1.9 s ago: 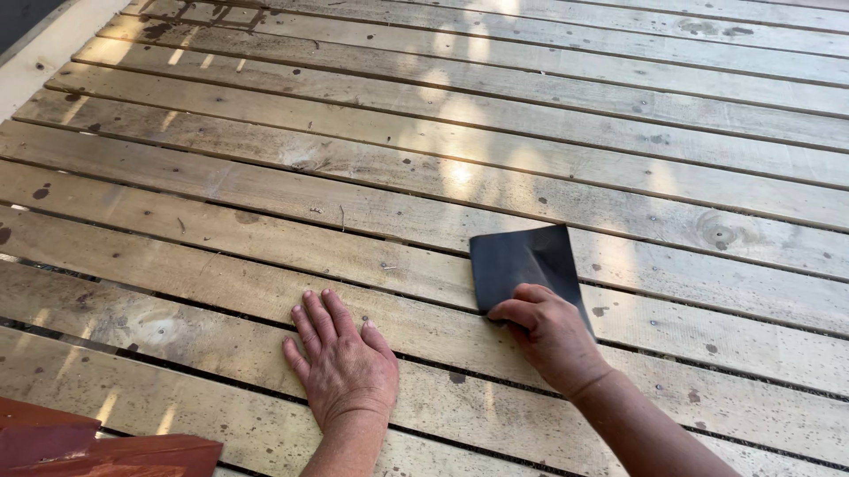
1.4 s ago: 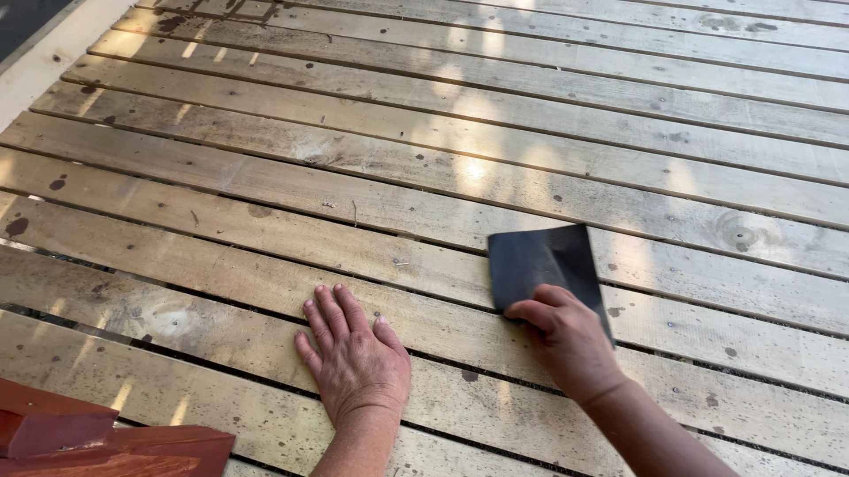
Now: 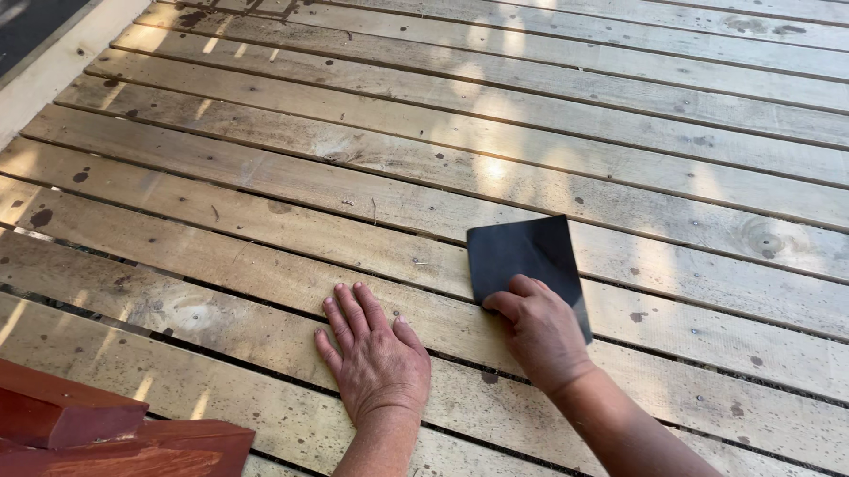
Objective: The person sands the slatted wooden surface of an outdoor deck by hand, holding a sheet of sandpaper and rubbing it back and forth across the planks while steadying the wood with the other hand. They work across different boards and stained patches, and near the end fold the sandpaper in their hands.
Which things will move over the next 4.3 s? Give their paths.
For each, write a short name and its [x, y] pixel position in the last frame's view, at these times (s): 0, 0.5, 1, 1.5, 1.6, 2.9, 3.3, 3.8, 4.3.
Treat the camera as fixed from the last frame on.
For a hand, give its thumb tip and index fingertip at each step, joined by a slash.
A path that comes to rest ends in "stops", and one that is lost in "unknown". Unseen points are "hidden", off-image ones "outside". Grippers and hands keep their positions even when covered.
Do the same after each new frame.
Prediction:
black sandpaper sheet: [525, 269] [455, 255] [615, 294] [762, 328] [746, 324] [701, 321] [735, 332] [761, 339] [798, 341]
left hand: [399, 319]/[355, 279] [399, 322]/[354, 281] [395, 321]/[352, 285] [389, 321]/[346, 283] [389, 321]/[347, 283] [550, 356]/[505, 304] [580, 373]/[538, 315] [558, 368]/[519, 316] [548, 363]/[514, 313]
right hand: [500, 313]/[487, 304] [433, 297]/[419, 285] [580, 340]/[571, 329] [729, 378]/[714, 362] [705, 371]/[691, 357] [679, 368]/[660, 352] [705, 381]/[691, 367] [728, 383]/[714, 372] [777, 401]/[758, 384]

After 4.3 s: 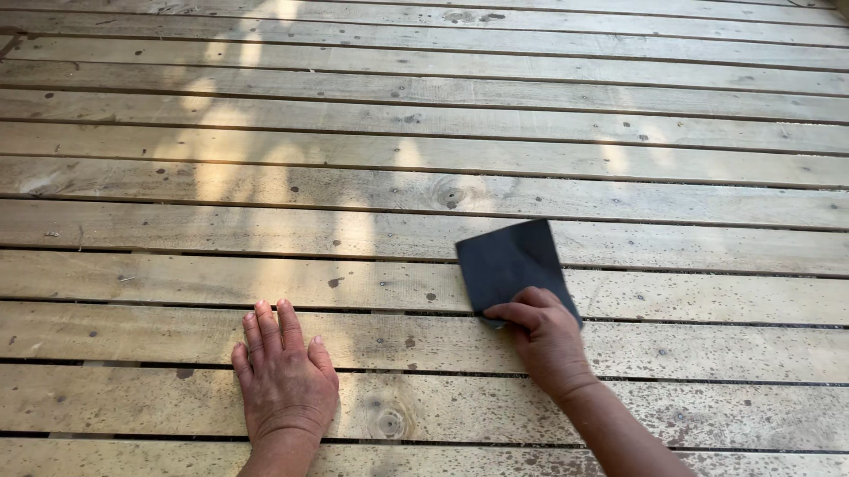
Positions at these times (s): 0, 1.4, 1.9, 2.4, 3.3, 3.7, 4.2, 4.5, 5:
black sandpaper sheet: [513, 270] [692, 278] [660, 281] [589, 283] [623, 285] [617, 287] [609, 285] [536, 283] [622, 285]
left hand: [318, 339]/[276, 301] [307, 336]/[269, 297] [463, 335]/[431, 285] stops
right hand: [507, 324]/[491, 313] [683, 324]/[661, 316] [653, 331]/[633, 323] [590, 329]/[573, 330] [613, 334]/[596, 330] [600, 337]/[587, 328] [598, 335]/[584, 326] [527, 338]/[515, 332] [601, 332]/[586, 324]

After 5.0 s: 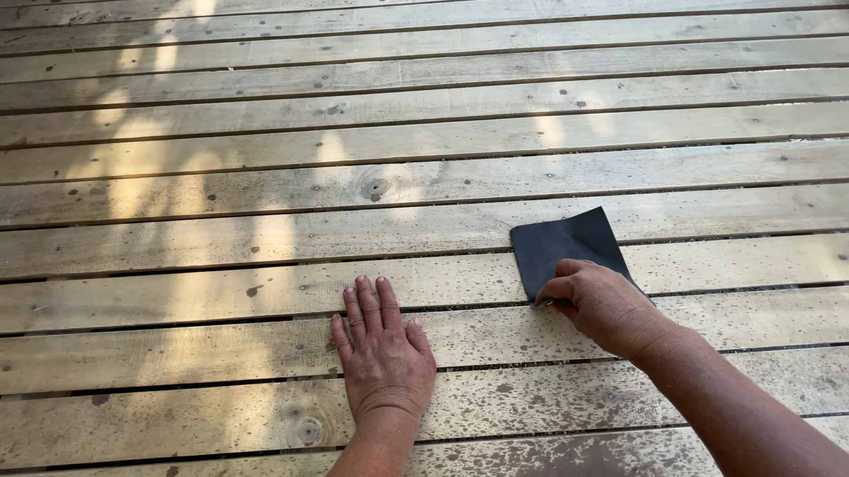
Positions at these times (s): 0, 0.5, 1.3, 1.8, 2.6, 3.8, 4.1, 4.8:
black sandpaper sheet: [572, 257] [563, 254] [504, 266] [596, 255] [499, 259] [543, 253] [583, 251] [583, 256]
right hand: [552, 308]/[539, 301] [542, 304]/[531, 298] [489, 310]/[483, 308] [573, 302]/[557, 296] [497, 307]/[487, 306] [533, 299]/[525, 296] [546, 293]/[513, 275] [520, 300]/[518, 296]

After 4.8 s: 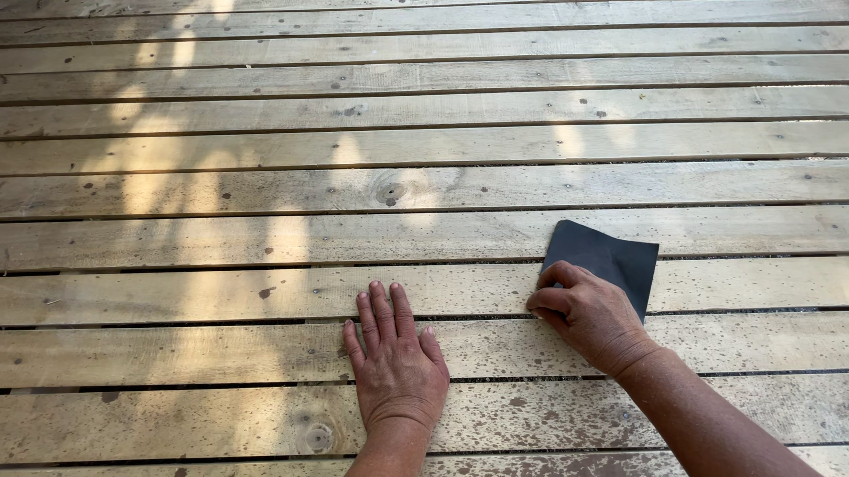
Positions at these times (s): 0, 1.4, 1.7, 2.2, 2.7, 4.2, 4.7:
black sandpaper sheet: [600, 268] [600, 271] [611, 273] [595, 275] [597, 276] [508, 266] [608, 262]
right hand: [533, 310]/[532, 306] [542, 297]/[532, 277] [561, 304]/[541, 289] [532, 310]/[528, 304] [540, 301]/[535, 278] [485, 313]/[479, 305] [586, 314]/[585, 312]

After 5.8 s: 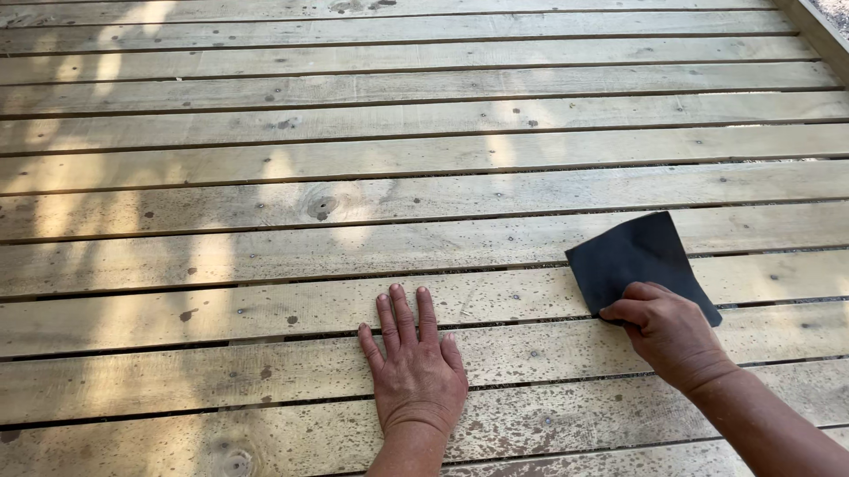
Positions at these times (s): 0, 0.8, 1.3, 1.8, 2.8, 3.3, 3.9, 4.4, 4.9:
black sandpaper sheet: [638, 268] [624, 275] [564, 270] [580, 272] [601, 270] [619, 274] [693, 287] [675, 281] [595, 276]
right hand: [616, 319]/[604, 313] [603, 320]/[588, 314] [559, 326]/[543, 318] [572, 325]/[558, 320] [592, 323]/[571, 311] [609, 333]/[592, 320] [671, 316]/[658, 317] [659, 327]/[650, 324] [590, 328]/[580, 324]

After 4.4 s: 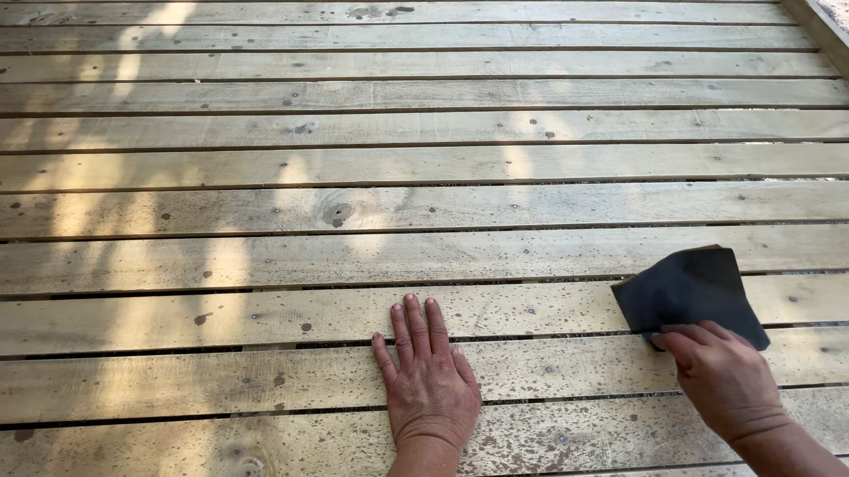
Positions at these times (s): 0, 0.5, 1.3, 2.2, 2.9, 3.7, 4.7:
black sandpaper sheet: [690, 297] [609, 289] [611, 282] [469, 335] [312, 332] [386, 332] [282, 334]
left hand: [455, 351]/[426, 296] [453, 351]/[426, 300] [449, 352]/[435, 299] [202, 385]/[166, 342] [158, 406]/[131, 354] [163, 408]/[144, 351] [100, 400]/[63, 350]
right hand: [672, 343]/[662, 339] [602, 342]/[592, 338] [582, 330]/[576, 330] [457, 387]/[431, 380] [306, 391]/[284, 380] [373, 387]/[353, 369] [266, 389]/[249, 376]

